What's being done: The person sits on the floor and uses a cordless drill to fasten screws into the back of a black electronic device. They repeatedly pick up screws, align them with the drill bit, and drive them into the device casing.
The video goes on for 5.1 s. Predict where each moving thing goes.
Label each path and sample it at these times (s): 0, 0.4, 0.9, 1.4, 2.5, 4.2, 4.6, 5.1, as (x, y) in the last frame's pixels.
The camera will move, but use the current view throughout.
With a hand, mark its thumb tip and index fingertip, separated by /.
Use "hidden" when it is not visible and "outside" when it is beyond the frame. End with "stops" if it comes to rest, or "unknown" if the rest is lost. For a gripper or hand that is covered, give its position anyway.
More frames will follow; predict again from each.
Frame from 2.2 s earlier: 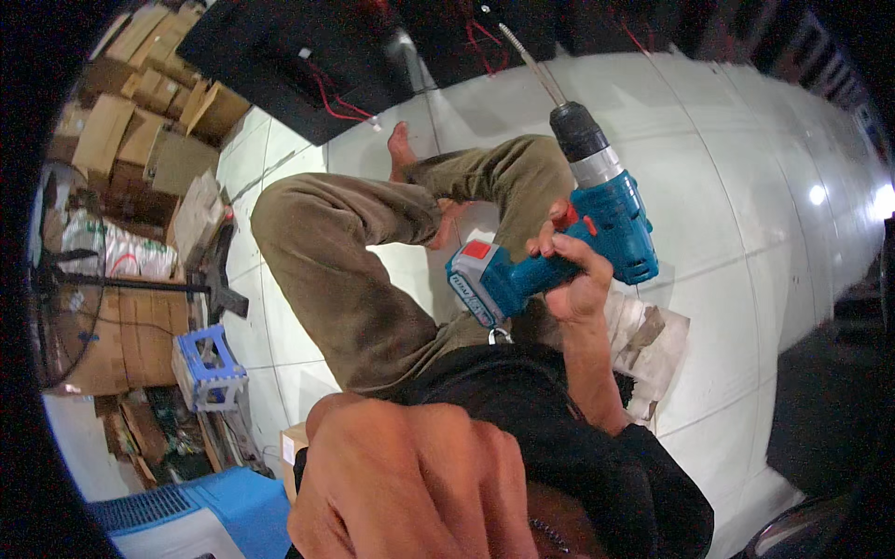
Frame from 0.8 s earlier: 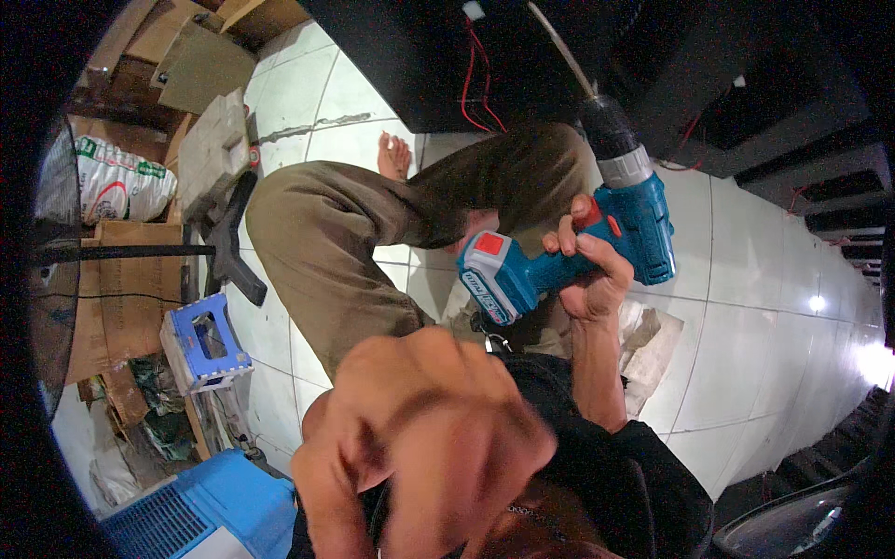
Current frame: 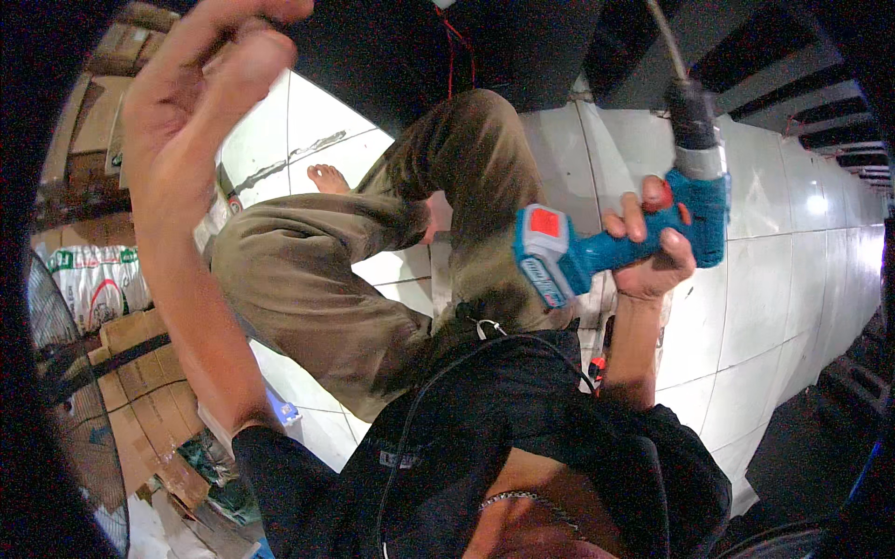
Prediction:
teal cordless drill: (678, 217) (751, 268) (651, 310) (630, 298) (643, 263) (714, 450) stops
left hand: (256, 57)/(280, 13) (311, 292)/(308, 304) (387, 260)/(382, 269) (381, 281)/(375, 288) (308, 214)/(304, 208) (527, 281)/(560, 243) (542, 271)/(545, 251) (595, 349)/(594, 342)
right hand: (672, 241)/(670, 180) (743, 260)/(746, 240) (653, 318)/(670, 290) (634, 304)/(647, 265) (647, 279)/(660, 249) (722, 469)/(742, 428) (719, 458)/(738, 412) (713, 467)/(729, 418)

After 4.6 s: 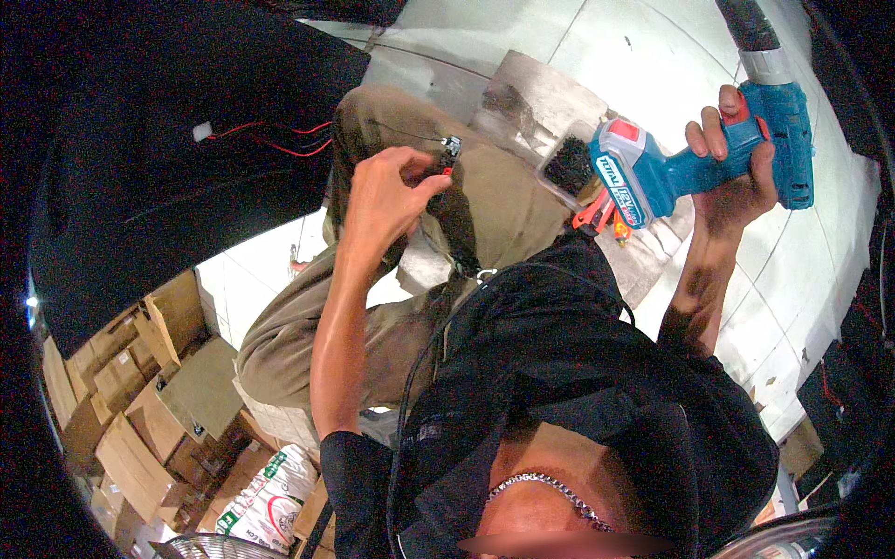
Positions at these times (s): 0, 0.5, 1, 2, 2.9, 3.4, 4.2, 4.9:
teal cordless drill: (744, 143) (755, 145) (742, 131) (650, 138) (561, 123) (556, 120) (541, 105) (476, 128)
small circuit board with red component: (447, 158) (443, 165) (443, 165) (443, 165) (443, 165) (443, 165) (357, 144) (194, 176)
small black screw: hidden hidden hidden (347, 68) (272, 115) (283, 90) (301, 57) (261, 129)
left hand: (440, 178)/(429, 163) (587, 178)/(581, 174) (581, 183)/(581, 176) (316, 68)/(338, 55) (254, 120)/(272, 110) (298, 112)/(311, 101) (367, 169)/(370, 182) (189, 181)/(187, 198)
right hand: (771, 152)/(739, 86) (778, 168)/(740, 102) (764, 151)/(723, 89) (676, 169)/(619, 154) (583, 152)/(543, 157) (573, 113)/(535, 133) (559, 101)/(518, 102) (474, 158)/(451, 146)

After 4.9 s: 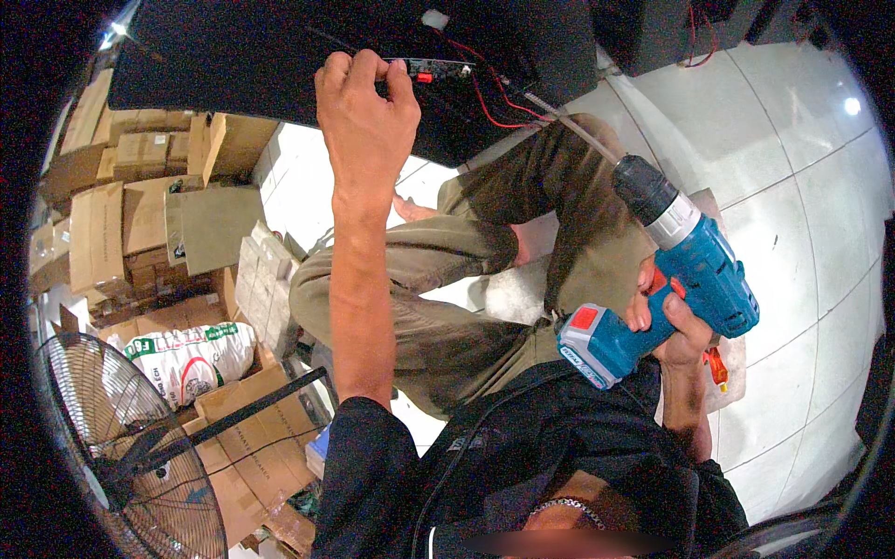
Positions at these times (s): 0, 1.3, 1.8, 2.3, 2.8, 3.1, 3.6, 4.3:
teal cordless drill: (685, 273) (575, 184) (558, 153) (560, 153) (561, 151) (563, 152) (562, 152) (561, 141)
small circuit board with red component: (431, 70) (463, 21) (456, 9) stops
left hand: (403, 61)/(384, 75) (449, 6)/outside outside outside outside outside stops
right hand: (674, 299)/(650, 259) (554, 171)/(538, 166) (532, 140)/(519, 139) (529, 142)/(525, 141) (523, 145)/(529, 143) (522, 145)/(530, 143) (522, 143)/(530, 141) (525, 135)/(527, 135)

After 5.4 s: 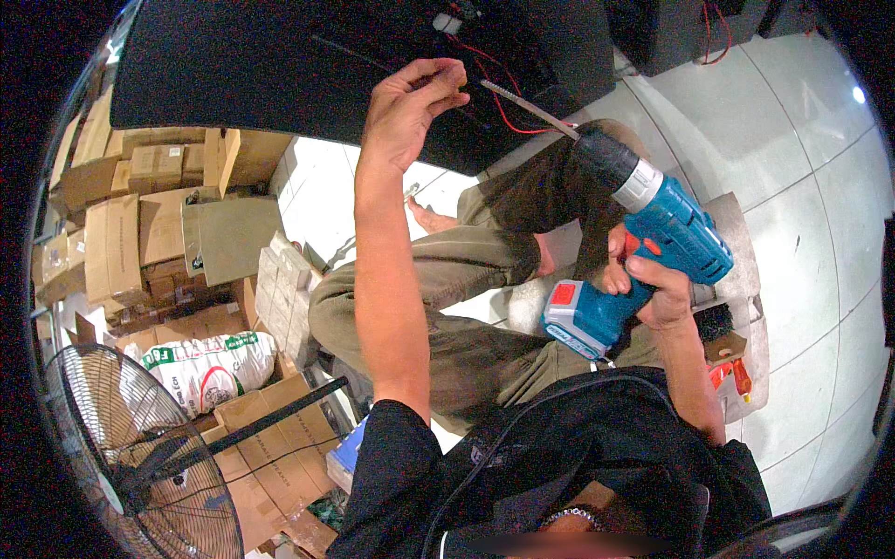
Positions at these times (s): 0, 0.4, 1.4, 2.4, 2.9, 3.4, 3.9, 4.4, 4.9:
teal cordless drill: (660, 235) (666, 210) (601, 155) (582, 145) (577, 143) (567, 150) (566, 150) (577, 145) (575, 139)
left hand: (451, 71)/(454, 64) (460, 34)/(469, 39) (457, 15)/(446, 15) (448, 7)/(447, 15) (443, 11)/(442, 16) (449, 6)/(446, 16) outside/(458, 6) stops
right hand: (634, 261)/(613, 244) (632, 228)/(615, 211) (553, 169)/(558, 153) (534, 162)/(539, 149) (529, 164)/(532, 148) (522, 165)/(531, 147) (519, 168)/(566, 112) (525, 166)/(568, 109) (528, 163)/(566, 108)

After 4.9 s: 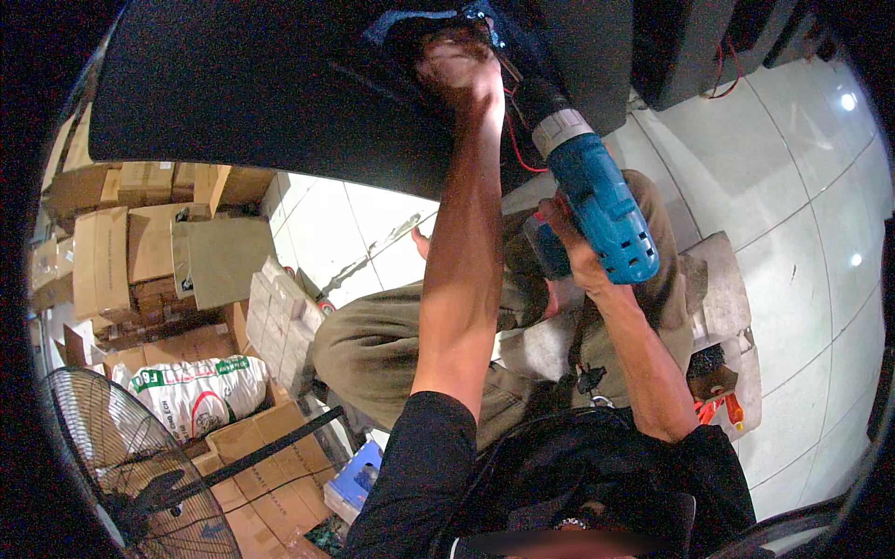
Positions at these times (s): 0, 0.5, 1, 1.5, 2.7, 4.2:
teal cordless drill: (589, 193) (583, 181) (588, 177) (578, 170) (678, 287) (727, 354)
small circuit board with red component: (484, 27) (474, 29) (480, 29) (472, 26) (596, 43) hidden
left hand: (473, 35)/(470, 40) (468, 39)/(465, 43) (463, 32)/(458, 39) (462, 28)/(450, 36) (633, 496)/(671, 449) (754, 351)/(752, 290)
right hand: (542, 215)/(581, 160) (540, 205)/(574, 150) (560, 198)/(596, 129) (555, 197)/(587, 122) (645, 315)/(634, 298) (708, 376)/(694, 356)

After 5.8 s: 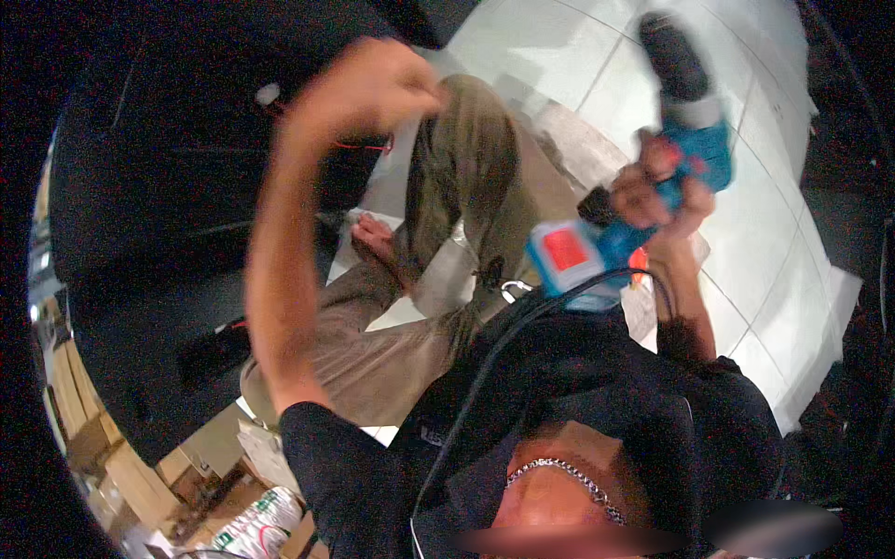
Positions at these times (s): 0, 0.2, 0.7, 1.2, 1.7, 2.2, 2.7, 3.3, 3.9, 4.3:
teal cordless drill: (678, 168) (788, 199) (779, 137) (692, 117) (571, 99) (544, 79) (558, 77) (545, 54) (561, 95) (563, 114)
small circuit board with red component: hidden hidden hidden hidden hidden hidden hidden hidden (172, 146) (293, 101)
small black screw: hidden hidden hidden hidden (239, 77) outside outside (308, 4) (296, 39) (320, 47)
left hand: (423, 87)/(420, 79) (605, 221)/(607, 214) (600, 203)/(597, 197) (428, 52)/(427, 50) (217, 92)/(232, 70) unknown
right hand: (695, 187)/(648, 140) (813, 220)/(805, 146) (768, 136)/(760, 94) (679, 144)/(648, 107) (566, 142)/(533, 123) (552, 101)/(511, 98) (562, 108)/(530, 102) (553, 78)/(522, 78) (564, 117)/(533, 118) (560, 133)/(534, 129)

